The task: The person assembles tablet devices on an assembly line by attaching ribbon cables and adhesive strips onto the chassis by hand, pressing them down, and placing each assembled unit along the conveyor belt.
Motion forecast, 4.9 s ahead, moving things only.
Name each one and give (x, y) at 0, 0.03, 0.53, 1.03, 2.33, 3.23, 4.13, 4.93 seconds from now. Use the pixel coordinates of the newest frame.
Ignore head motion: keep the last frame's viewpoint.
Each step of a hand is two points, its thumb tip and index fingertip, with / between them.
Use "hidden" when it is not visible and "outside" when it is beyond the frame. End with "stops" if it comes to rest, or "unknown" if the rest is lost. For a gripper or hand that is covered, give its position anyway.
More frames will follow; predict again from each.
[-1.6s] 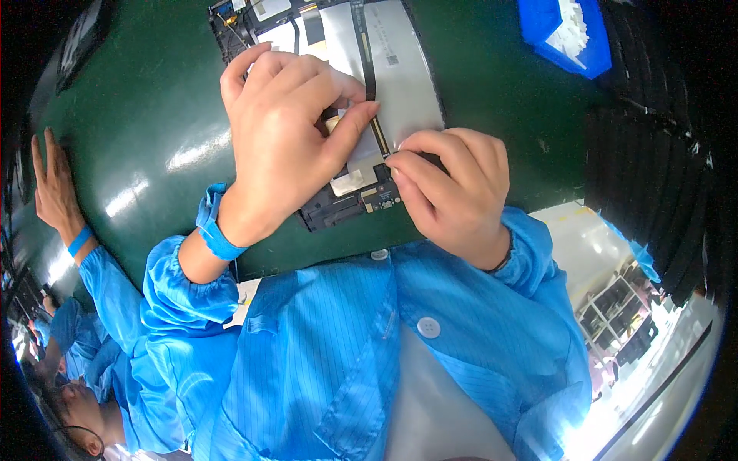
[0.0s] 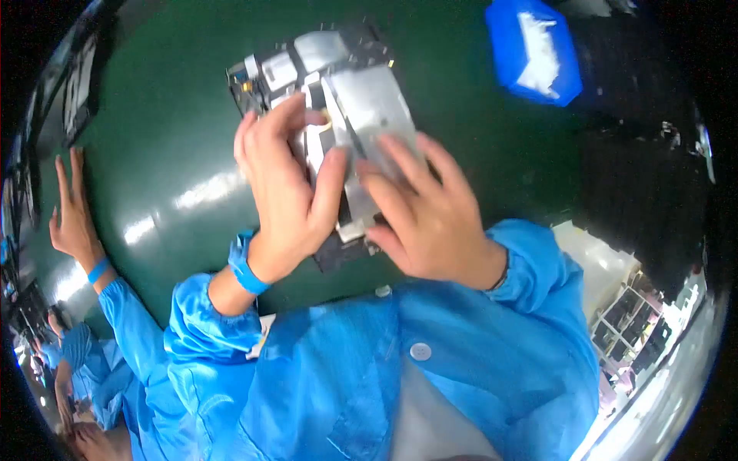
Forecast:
open tablet chassis with ribbon cables: (332, 136) (330, 135) (333, 137) (282, 34) (146, 20) stops
left hand: (335, 154)/(296, 99) (331, 157)/(292, 104) (286, 221)/(247, 182) (225, 115)/(198, 75) (294, 34)/(306, 29) (293, 38)/(304, 33) (294, 34)/(305, 30) (302, 36)/(315, 29)
right hand: (378, 241)/(367, 178) (378, 241)/(367, 180) (391, 166)/(399, 103) (396, 86)/(390, 49) (329, 181)/(320, 185) (331, 181)/(323, 185) (330, 185)/(321, 189) (338, 188)/(326, 192)

